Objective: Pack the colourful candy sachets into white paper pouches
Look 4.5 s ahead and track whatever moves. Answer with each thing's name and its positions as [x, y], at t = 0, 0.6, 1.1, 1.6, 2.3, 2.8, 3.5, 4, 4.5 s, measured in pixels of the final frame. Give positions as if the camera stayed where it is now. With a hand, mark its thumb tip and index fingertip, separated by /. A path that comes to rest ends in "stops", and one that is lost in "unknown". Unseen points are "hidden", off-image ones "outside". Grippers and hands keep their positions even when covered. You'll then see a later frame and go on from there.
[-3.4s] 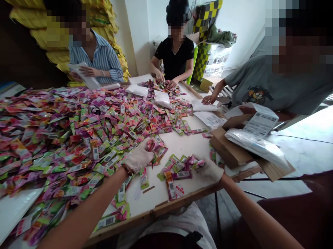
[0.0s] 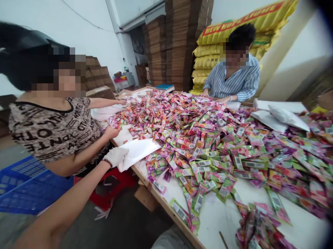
bunch of colourful candy sachets: outside outside [268, 247] [250, 239] [255, 233] [271, 246] [265, 240] [264, 229] outside
white paper pouch: [138, 151] [230, 191] [229, 184] [222, 181] [223, 180] [227, 181] [211, 179] [214, 177] [313, 211]
left hand: [128, 156]/[128, 154] [246, 229]/[246, 228] [254, 216]/[256, 225] [253, 215]/[249, 221] [253, 215]/[251, 216] [267, 228]/[266, 230] [274, 229]/[269, 226] [250, 197]/[248, 201] [327, 188]/[315, 188]

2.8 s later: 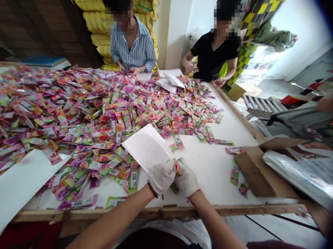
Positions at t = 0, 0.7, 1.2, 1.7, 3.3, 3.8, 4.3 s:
bunch of colourful candy sachets: [177, 172] [173, 172] [171, 166] [195, 128] hidden hidden hidden
white paper pouch: [147, 149] [133, 158] [130, 156] [171, 146] [166, 160] [163, 160] [164, 157]
left hand: [172, 164]/[174, 165] [174, 163]/[173, 162] [157, 154]/[158, 157] [172, 127]/[168, 130] [175, 163]/[178, 155] [174, 175]/[179, 166] [172, 174]/[177, 166]
right hand: [173, 169]/[171, 168] [170, 163]/[168, 156] [179, 169]/[176, 171] [206, 118]/[208, 122] [171, 185]/[168, 179] [171, 183]/[168, 182] [185, 201]/[174, 191]

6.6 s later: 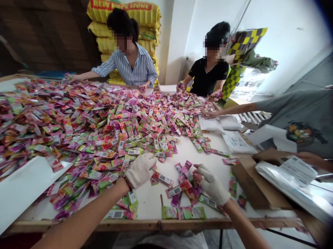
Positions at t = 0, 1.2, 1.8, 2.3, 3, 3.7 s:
bunch of colourful candy sachets: [186, 183] [185, 180] [183, 178] [179, 179] [187, 183] [197, 185]
left hand: [155, 168]/[155, 166] [179, 176]/[176, 171] [179, 177]/[175, 175] [176, 182]/[173, 181] [177, 183]/[176, 182] [185, 186]/[187, 182]
right hand: [196, 173]/[192, 177] [199, 174]/[194, 169] [186, 169]/[187, 170] [185, 180]/[184, 174] [194, 181]/[193, 174] [209, 190]/[205, 181]

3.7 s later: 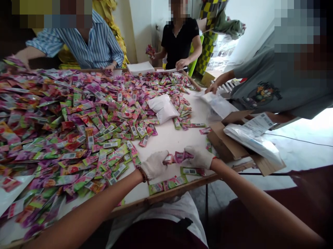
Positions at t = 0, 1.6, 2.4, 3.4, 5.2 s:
bunch of colourful candy sachets: [178, 158] [179, 168] [159, 155] [161, 137] [160, 154]
left hand: [166, 163]/[168, 159] [150, 148]/[155, 143] [162, 165]/[163, 159] [153, 149]/[155, 141] [165, 145]/[161, 146]
right hand: [188, 160]/[185, 153] [184, 170]/[178, 164] [150, 140]/[148, 136] [171, 133]/[170, 129] [182, 134]/[185, 135]

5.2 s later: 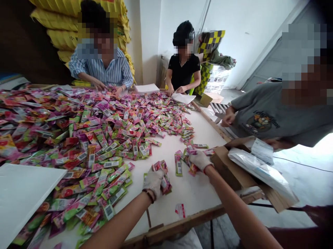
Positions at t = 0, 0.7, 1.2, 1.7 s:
bunch of colourful candy sachets: [162, 177] [167, 180] [153, 184] [166, 189]
left hand: [168, 168]/[164, 169] [170, 163]/[170, 162] [93, 193]/[93, 193] outside
right hand: [186, 156]/[188, 157] [165, 181]/[161, 174] [149, 183]/[147, 181] [162, 188]/[162, 181]

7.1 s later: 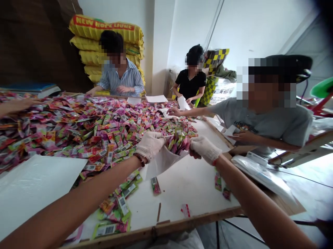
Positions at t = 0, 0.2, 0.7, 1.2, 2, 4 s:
white paper pouch: [164, 160] [170, 153] [172, 164] [167, 165] [167, 171] [199, 130]
left hand: [169, 139]/[163, 146] [172, 132]/[166, 139] [190, 166]/[186, 171] [177, 166]/[179, 161] [169, 184]/[177, 175] [159, 197]/[162, 176]
right hand: [188, 145]/[189, 149] [191, 139]/[194, 142] [204, 192]/[201, 195] [174, 183]/[168, 175] [169, 214]/[165, 214] [167, 172]/[167, 160]

